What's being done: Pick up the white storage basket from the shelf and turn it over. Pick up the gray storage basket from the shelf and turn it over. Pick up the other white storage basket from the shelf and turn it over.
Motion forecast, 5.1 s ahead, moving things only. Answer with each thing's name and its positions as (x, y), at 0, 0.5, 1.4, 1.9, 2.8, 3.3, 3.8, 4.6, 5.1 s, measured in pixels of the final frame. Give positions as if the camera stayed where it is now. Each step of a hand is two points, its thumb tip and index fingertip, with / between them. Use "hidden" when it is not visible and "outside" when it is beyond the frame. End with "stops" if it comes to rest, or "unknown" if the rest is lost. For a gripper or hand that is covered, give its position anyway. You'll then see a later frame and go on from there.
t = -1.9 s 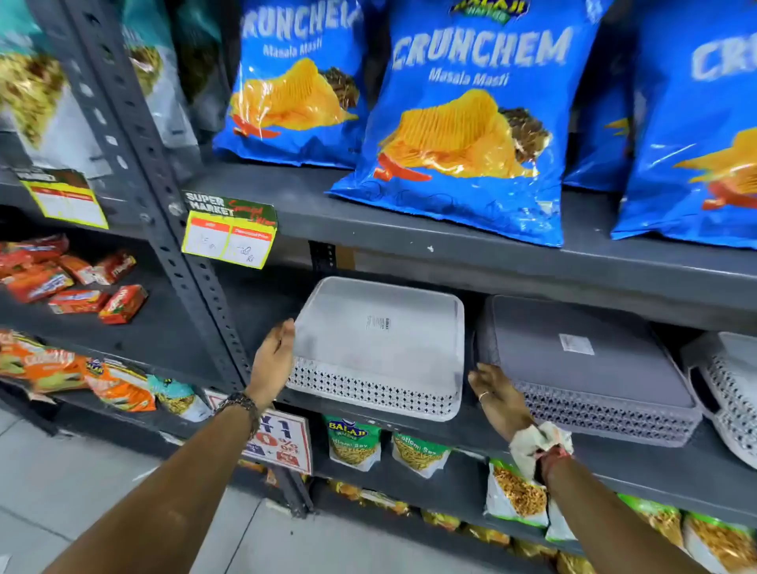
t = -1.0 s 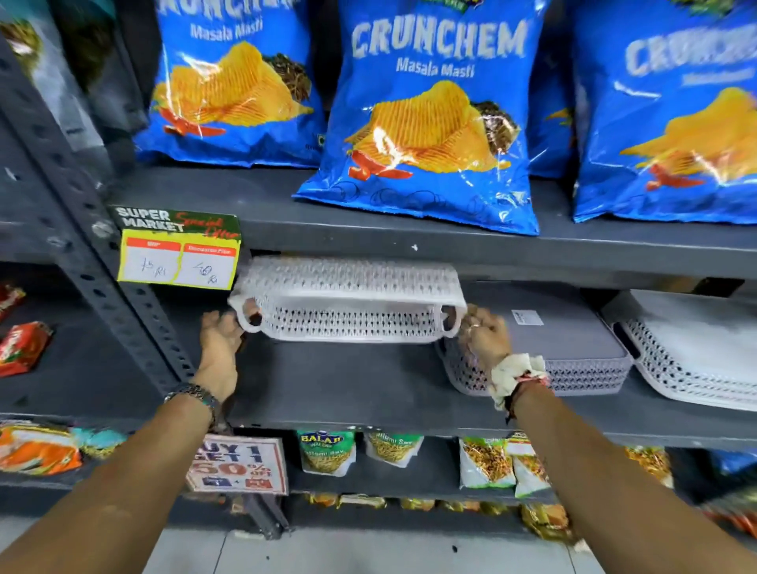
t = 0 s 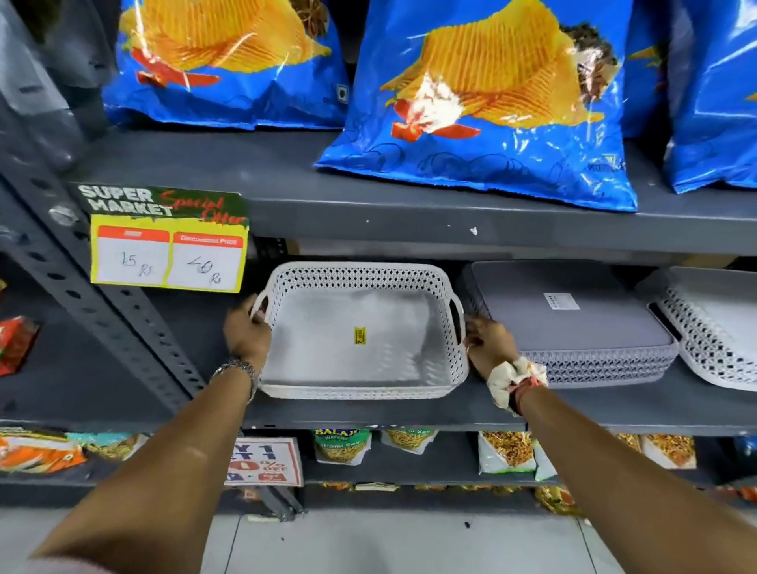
white storage basket: (360, 331) (339, 331) stops
gray storage basket: (570, 322) (570, 322) (581, 329) (634, 295) (576, 335) (586, 337) stops
white storage basket: (712, 323) (712, 323) (712, 323) (712, 323) (712, 323) (712, 323) (712, 323) outside outside
left hand: (258, 313)/(257, 294) (392, 297)/(399, 270) (507, 320)/(482, 341) (525, 292)/(520, 297) (478, 328)/(471, 296) (526, 312)/(507, 301) (706, 316)/(700, 315) (734, 303)/(725, 306) (710, 339)/(705, 312)
right hand: (480, 340)/(463, 320) (643, 367)/(629, 340) (682, 325)/(669, 327) (728, 321)/(717, 298) (664, 327)/(658, 313) outside outside outside outside

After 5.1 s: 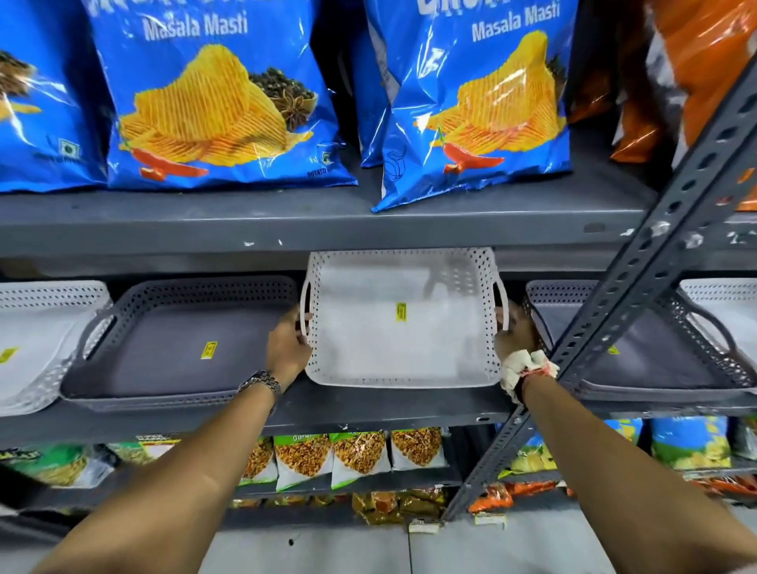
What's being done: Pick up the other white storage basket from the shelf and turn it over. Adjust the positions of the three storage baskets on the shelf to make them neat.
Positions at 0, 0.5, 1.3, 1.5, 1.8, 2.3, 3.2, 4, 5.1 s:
white storage basket: (41, 346) (41, 346) (41, 346) (41, 346) (26, 354) (26, 351) (46, 325) (60, 308) (35, 356)
gray storage basket: (187, 343) (187, 343) (187, 343) (187, 343) (188, 346) (186, 344) (198, 320) (209, 302) (188, 348)
white storage basket: (402, 316) (403, 332) (399, 331) (399, 331) (393, 337) (385, 336) (372, 311) (381, 298) (384, 336)
left hand: (301, 337)/(310, 311) (303, 340)/(310, 313) (83, 348)/(61, 326) (91, 356)/(69, 349) (82, 369)/(80, 356) (74, 370)/(83, 355) (103, 318)/(113, 318) (119, 306)/(121, 305) (78, 358)/(83, 355)
right hand: (505, 334)/(501, 303) (497, 331)/(505, 313) (319, 337)/(335, 329) (296, 345)/(309, 344) (286, 357)/(308, 347) (284, 353)/(302, 341) (291, 318)/(293, 331) (295, 301)/(305, 302) (290, 348)/(298, 355)

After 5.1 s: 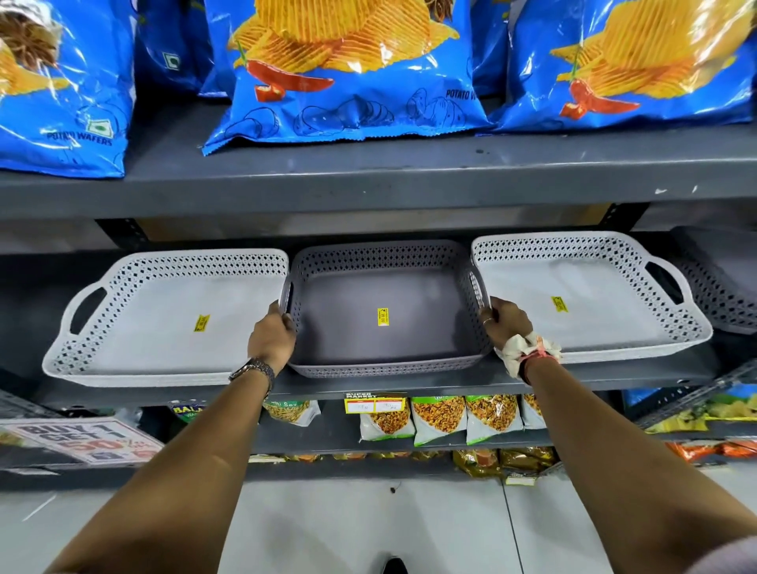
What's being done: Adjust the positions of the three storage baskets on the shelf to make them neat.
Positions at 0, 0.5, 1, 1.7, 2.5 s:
white storage basket: (584, 297) (585, 299) (585, 299) (587, 302) (569, 304)

